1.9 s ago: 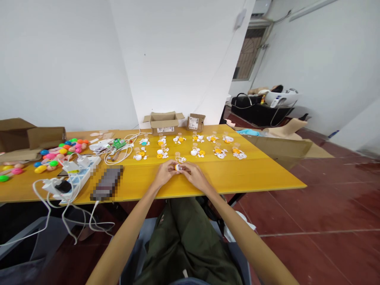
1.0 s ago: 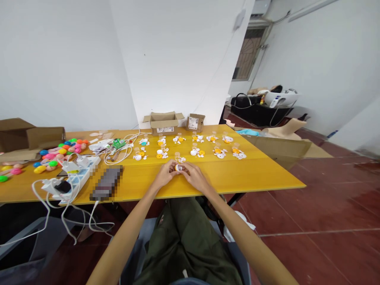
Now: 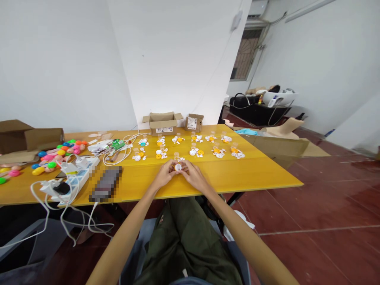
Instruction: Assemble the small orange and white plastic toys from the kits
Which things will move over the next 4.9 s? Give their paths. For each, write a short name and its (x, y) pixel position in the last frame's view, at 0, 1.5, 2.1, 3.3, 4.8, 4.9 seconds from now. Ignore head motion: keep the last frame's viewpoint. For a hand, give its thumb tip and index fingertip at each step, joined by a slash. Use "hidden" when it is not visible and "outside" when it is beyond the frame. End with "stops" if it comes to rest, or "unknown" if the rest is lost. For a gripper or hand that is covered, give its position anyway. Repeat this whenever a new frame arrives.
left hand: (180, 171)/(179, 166) (181, 171)/(180, 166) (180, 172)/(179, 166) (167, 168)/(169, 164) (177, 165)/(177, 165) (177, 166)/(177, 165)

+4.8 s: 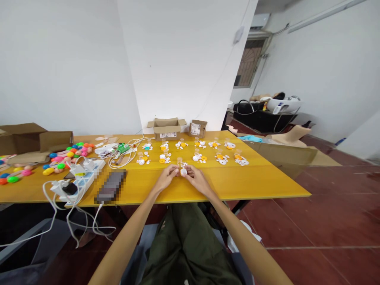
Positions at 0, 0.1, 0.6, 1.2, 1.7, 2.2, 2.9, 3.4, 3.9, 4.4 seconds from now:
left hand: (180, 170)/(180, 170) (180, 171)/(180, 170) (181, 172)/(182, 171) (181, 174)/(185, 172) (181, 176)/(185, 172) stops

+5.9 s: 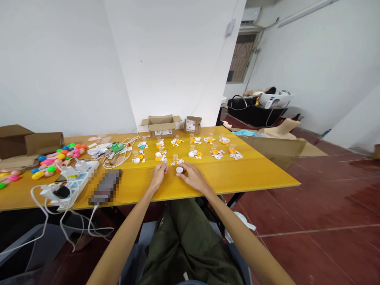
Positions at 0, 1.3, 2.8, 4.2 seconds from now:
left hand: (168, 159)/(164, 173) (167, 159)/(167, 171) (168, 164)/(168, 167) (172, 166)/(174, 166)
right hand: (177, 174)/(175, 168) (178, 175)/(177, 172) (172, 176)/(171, 169) (184, 164)/(180, 166)

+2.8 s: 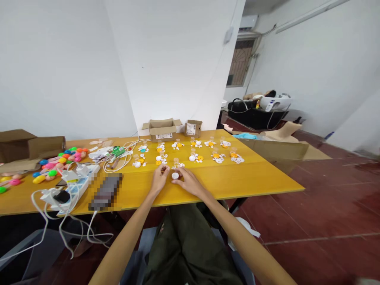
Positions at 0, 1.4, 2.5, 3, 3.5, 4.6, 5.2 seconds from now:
right hand: (173, 180)/(172, 173) (184, 168)/(180, 169) (181, 168)/(180, 168) (181, 165)/(179, 166) (178, 163)/(177, 164) (174, 168)/(171, 167) (174, 169)/(170, 169)

